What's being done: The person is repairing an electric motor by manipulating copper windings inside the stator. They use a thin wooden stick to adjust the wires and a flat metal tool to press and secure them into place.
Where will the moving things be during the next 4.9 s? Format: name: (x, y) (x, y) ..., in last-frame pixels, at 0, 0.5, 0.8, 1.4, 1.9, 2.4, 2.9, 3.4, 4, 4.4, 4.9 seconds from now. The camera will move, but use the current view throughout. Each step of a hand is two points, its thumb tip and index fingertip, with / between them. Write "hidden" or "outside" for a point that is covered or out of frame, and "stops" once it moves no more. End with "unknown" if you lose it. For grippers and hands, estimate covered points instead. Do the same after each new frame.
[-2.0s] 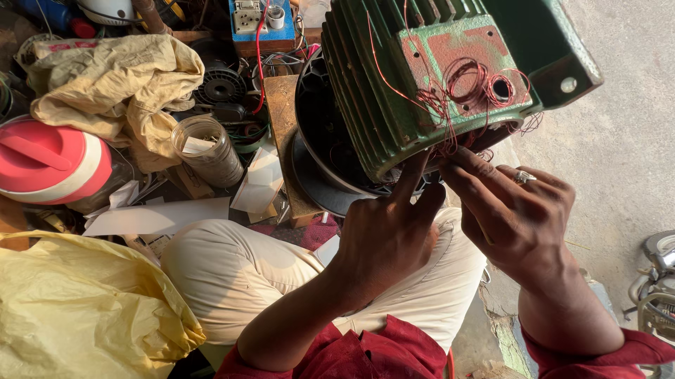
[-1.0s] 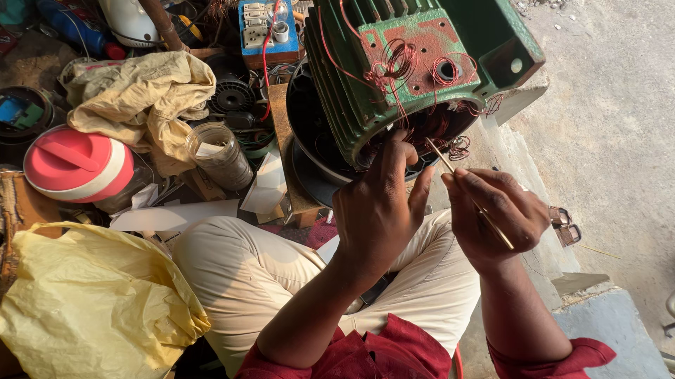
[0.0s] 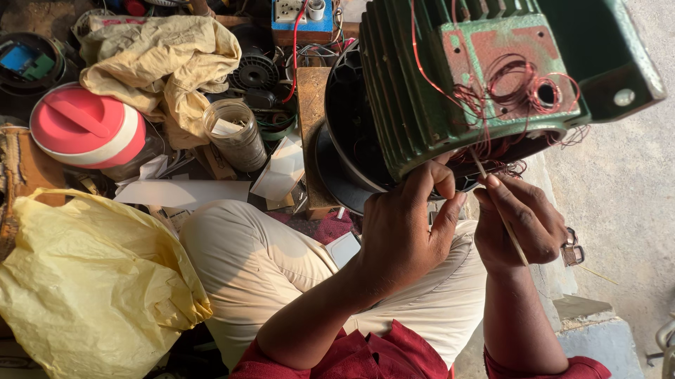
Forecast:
thin wooden stick: (499, 207) (511, 211) (513, 213) (503, 215) (510, 229) (516, 243) hidden hidden (472, 163) stops
left hand: (461, 198)/(450, 152) (458, 202)/(442, 174) (459, 201)/(440, 175) (455, 207)/(442, 179) (456, 212)/(449, 179) (458, 210)/(454, 173) (461, 216)/(455, 178) (449, 193)/(442, 179) (454, 193)/(443, 175) (446, 187)/(442, 175) (451, 188)/(447, 173)
right hand: (476, 181)/(492, 176) (491, 184)/(504, 179) (488, 178)/(494, 174) (490, 171)/(484, 172) (501, 182)/(482, 176) (483, 196)/(483, 189) (487, 192)/(480, 183) (477, 187)/(469, 177) (482, 199)/(478, 195) (485, 191)/(494, 196) (473, 190)/(471, 196)

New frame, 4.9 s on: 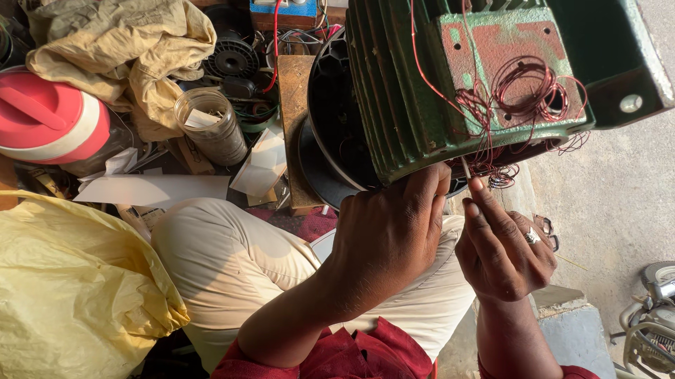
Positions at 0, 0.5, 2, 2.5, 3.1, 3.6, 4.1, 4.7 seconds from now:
thin wooden stick: (467, 171) (458, 162) (452, 145) (455, 157) (458, 172) (456, 162) (456, 163) (477, 186)
left hand: (447, 195)/(443, 179) (435, 200)/(441, 184) (425, 200)/(434, 172) (432, 190)/(436, 176) (432, 194)/(443, 166) (437, 197)/(445, 165) (443, 181)/(439, 166) (449, 177)/(438, 180)
right hand: (468, 195)/(467, 202) (459, 200)/(470, 224) (447, 163)/(454, 166) (447, 158)/(459, 160) (460, 206)/(473, 229) (452, 177)/(463, 193) (450, 187)/(465, 183) (474, 217)/(493, 221)

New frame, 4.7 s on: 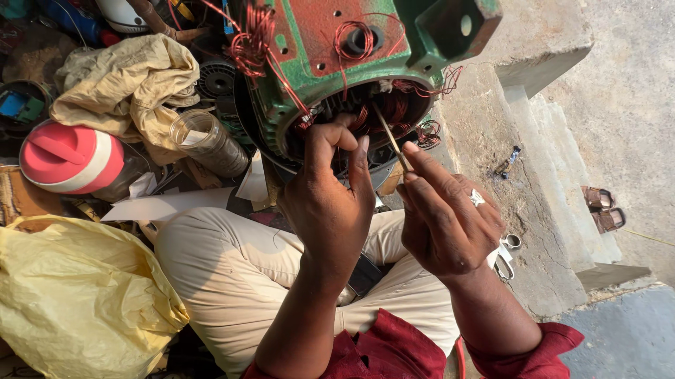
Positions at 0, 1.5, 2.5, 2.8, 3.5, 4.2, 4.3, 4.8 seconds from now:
thin wooden stick: (393, 143) (390, 132) (412, 148) (413, 146) (408, 124) (401, 131) (398, 130) (393, 120)
left hand: (363, 140)/(346, 145) (377, 143)/(349, 116) (382, 113)/(363, 81) (373, 110)/(359, 83) (374, 119)/(352, 79) (368, 120)/(357, 95) (367, 117)/(343, 91) (372, 115)/(348, 92)
right hand: (402, 177)/(414, 176) (407, 173)/(427, 167) (434, 193)/(458, 187) (433, 191)/(453, 185) (418, 161)/(433, 153) (416, 170)/(428, 155) (413, 169)/(424, 156) (404, 169)/(414, 151)

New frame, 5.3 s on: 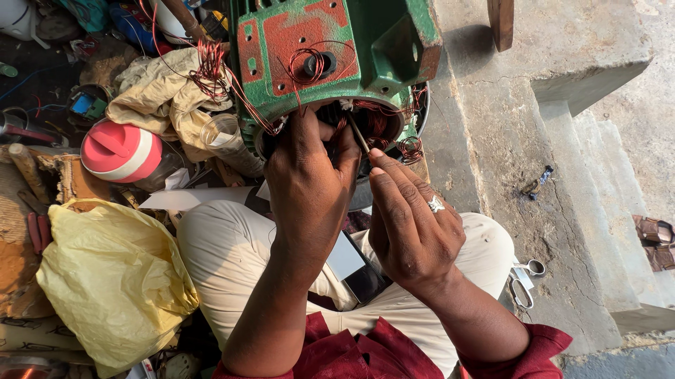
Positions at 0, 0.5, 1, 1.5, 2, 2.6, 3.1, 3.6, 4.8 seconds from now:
thin wooden stick: (361, 137) (367, 147) (356, 138) (355, 139) (357, 143) (356, 149) (336, 140) (318, 144) (318, 123)
left hand: (353, 130)/(327, 108) (347, 131)/(328, 112) (350, 135)/(329, 101) (348, 139)/(323, 102) (348, 139)/(332, 109) (343, 133)/(308, 101) (327, 132)/(301, 99) (313, 131)/(285, 101) (322, 172)/(318, 138)
right hand: (374, 184)/(378, 167) (384, 181)/(392, 174) (379, 189)/(372, 173) (379, 187)/(379, 174) (374, 189)/(373, 172) (379, 191)/(379, 180) (362, 175)/(357, 167) (345, 177)/(336, 170) (354, 157)/(327, 144)

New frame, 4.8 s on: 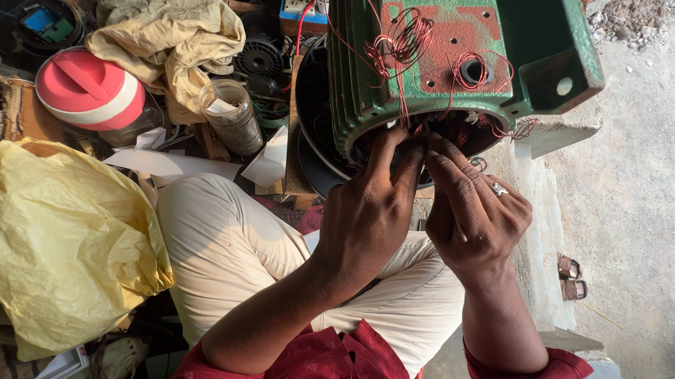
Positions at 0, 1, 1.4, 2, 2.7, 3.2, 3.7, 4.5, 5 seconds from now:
thin wooden stick: (427, 130) (447, 193) (440, 181) (439, 174) (433, 145) (427, 143) (433, 141) (437, 164) (437, 183)
left hand: (402, 177)/(412, 142) (401, 182)/(426, 143) (399, 181)/(427, 146) (415, 180)/(430, 143) (417, 180)/(439, 147) (423, 185)/(423, 130) (400, 195)/(406, 127) (418, 203)/(411, 121) (418, 196)/(425, 128)
right hand: (454, 172)/(437, 153) (445, 182)/(448, 170) (439, 180)/(437, 170) (433, 210)/(452, 213) (429, 167)/(434, 164) (415, 169)/(432, 182) (419, 168)/(431, 172) (425, 194)/(447, 226) (425, 183)/(444, 169)

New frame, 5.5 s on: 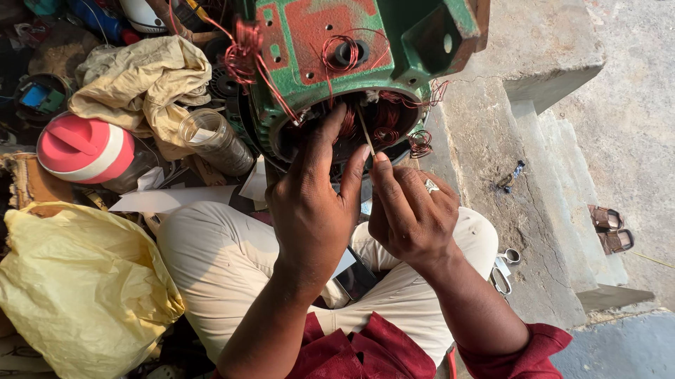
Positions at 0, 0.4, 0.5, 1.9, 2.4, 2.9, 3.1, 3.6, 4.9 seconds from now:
thin wooden stick: (367, 135) (373, 125) (370, 116) (362, 125) (365, 136) (405, 155) (410, 155) (405, 153) (375, 128)
left hand: (362, 149)/(339, 111) (367, 171)/(355, 118) (363, 170)/(355, 115) (354, 171)/(346, 132) (344, 182)/(345, 123) (360, 164)/(345, 116) (361, 161)/(345, 113) (365, 166)/(345, 114) (339, 175)/(350, 119)
right hand: (379, 174)/(380, 155) (385, 164)/(393, 146) (384, 158)/(389, 133) (377, 192)/(372, 135) (381, 173)/(377, 150) (405, 157)/(402, 143) (411, 151)/(405, 139) (409, 150)/(402, 136) (390, 168)/(390, 148)

